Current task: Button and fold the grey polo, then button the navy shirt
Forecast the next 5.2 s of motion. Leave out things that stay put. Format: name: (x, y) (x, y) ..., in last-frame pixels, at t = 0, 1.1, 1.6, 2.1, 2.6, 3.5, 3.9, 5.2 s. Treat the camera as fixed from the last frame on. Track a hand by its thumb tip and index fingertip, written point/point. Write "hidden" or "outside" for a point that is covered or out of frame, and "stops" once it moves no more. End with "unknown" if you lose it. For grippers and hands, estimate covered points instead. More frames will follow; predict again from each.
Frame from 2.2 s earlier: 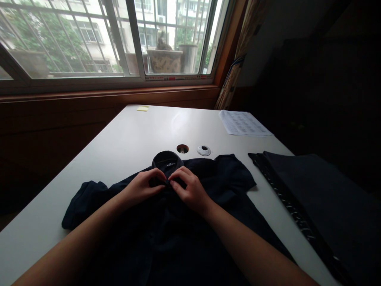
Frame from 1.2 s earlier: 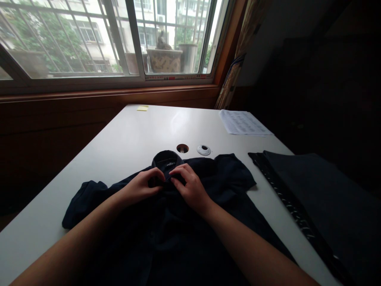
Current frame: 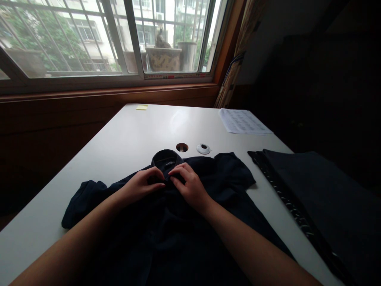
left hand: (165, 185)/(163, 180) (164, 185)/(164, 180) (164, 186)/(164, 180) (164, 186)/(164, 180) (164, 185)/(165, 179) (161, 185)/(162, 180) (160, 185)/(161, 180) (159, 179)/(162, 169)

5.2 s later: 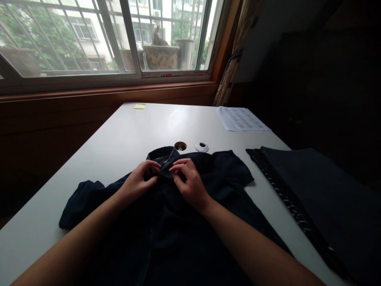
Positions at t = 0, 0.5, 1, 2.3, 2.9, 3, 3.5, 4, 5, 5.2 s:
navy short-sleeved shirt: (165, 217) (165, 217) (165, 216) (160, 227) (164, 222) (165, 220) (167, 220) (168, 224) stops
left hand: (157, 178)/(160, 168) (158, 174)/(159, 168) (158, 172)/(157, 168) (156, 171)/(156, 168) (156, 173)/(159, 173) (157, 178)/(161, 178) (154, 194)/(161, 196) (155, 197)/(158, 197) (166, 193)/(166, 192) (167, 191)/(167, 191)
right hand: (176, 175)/(171, 173) (176, 176)/(171, 172) (176, 176)/(171, 173) (169, 197)/(168, 190) (171, 187)/(169, 188) (172, 187)/(170, 188) (173, 186)/(171, 187) (173, 186)/(171, 187) stops

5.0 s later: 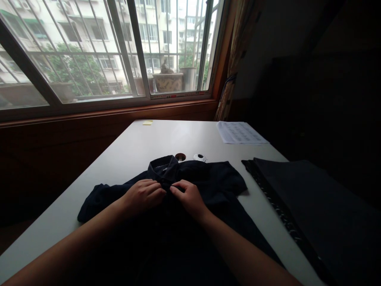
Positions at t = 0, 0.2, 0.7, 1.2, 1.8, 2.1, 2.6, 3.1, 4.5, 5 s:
right hand: (171, 188)/(170, 189) (171, 188)/(170, 190) (169, 191)/(168, 192) (172, 190)/(167, 193) (170, 193)/(166, 192) stops

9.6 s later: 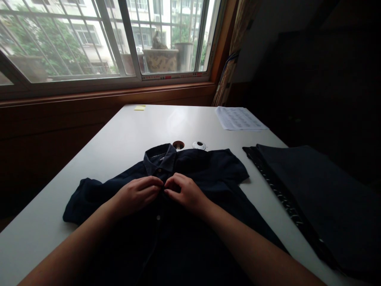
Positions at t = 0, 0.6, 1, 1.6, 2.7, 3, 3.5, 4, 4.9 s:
left hand: (157, 193)/(162, 193) (158, 190)/(160, 192) (157, 190)/(160, 192) (157, 191)/(161, 192) (158, 190)/(160, 192) (158, 190)/(161, 192) (158, 190)/(161, 191) (158, 190)/(161, 192) (158, 185)/(159, 187)
right hand: (167, 192)/(166, 189) (168, 191)/(166, 189) (167, 189)/(166, 188) (166, 188)/(166, 188) (166, 189)/(165, 188) (166, 190)/(165, 188) (166, 189)/(165, 187) (165, 189)/(165, 188) (173, 177)/(171, 185)

